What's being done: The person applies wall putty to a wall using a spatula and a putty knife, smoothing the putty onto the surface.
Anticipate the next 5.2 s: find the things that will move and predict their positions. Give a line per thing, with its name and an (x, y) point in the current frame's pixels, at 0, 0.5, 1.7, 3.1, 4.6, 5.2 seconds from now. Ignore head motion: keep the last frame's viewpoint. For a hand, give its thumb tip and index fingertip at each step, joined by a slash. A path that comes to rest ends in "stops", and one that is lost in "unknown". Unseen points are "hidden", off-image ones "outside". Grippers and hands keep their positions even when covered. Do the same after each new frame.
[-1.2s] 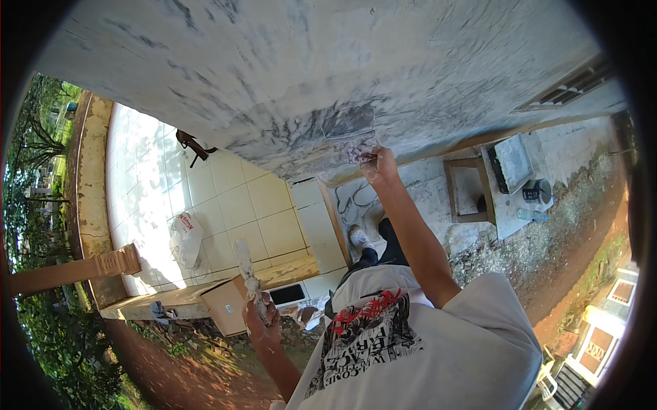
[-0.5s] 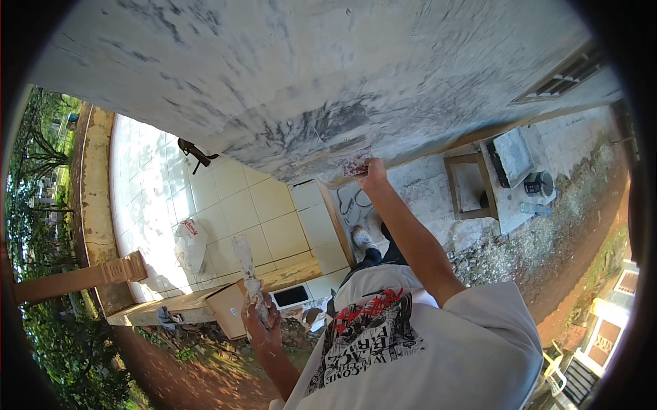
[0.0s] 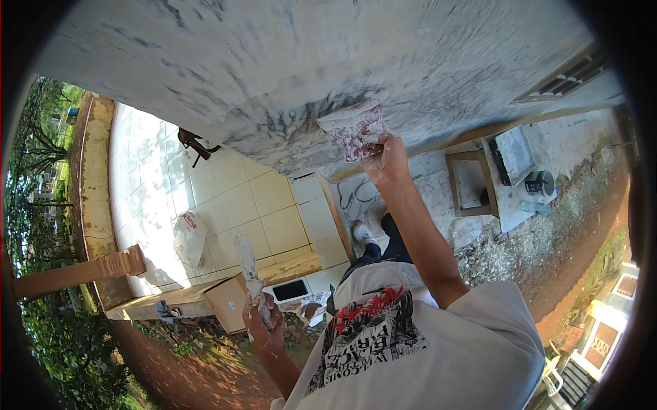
wide red putty spreader: (353, 130) (351, 132) (347, 118) (342, 155) (360, 167) (365, 151)
right hand: (373, 135)/(365, 117) (367, 128)/(362, 118) (349, 150)/(341, 127) (342, 174)/(333, 164) (362, 166)/(358, 160) (367, 155)/(363, 146)

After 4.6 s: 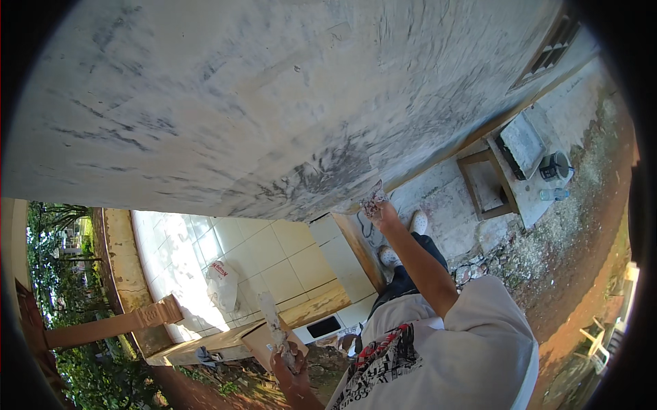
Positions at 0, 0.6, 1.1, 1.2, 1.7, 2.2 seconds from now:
wide red putty spreader: (374, 198) (374, 184) (367, 182) (359, 173) (375, 188) (368, 180)
right hand: (374, 197)/(370, 191) (377, 187)/(371, 179) (371, 181)/(368, 177) (365, 170)/(363, 167) (381, 193)/(377, 188) (374, 178)/(373, 178)

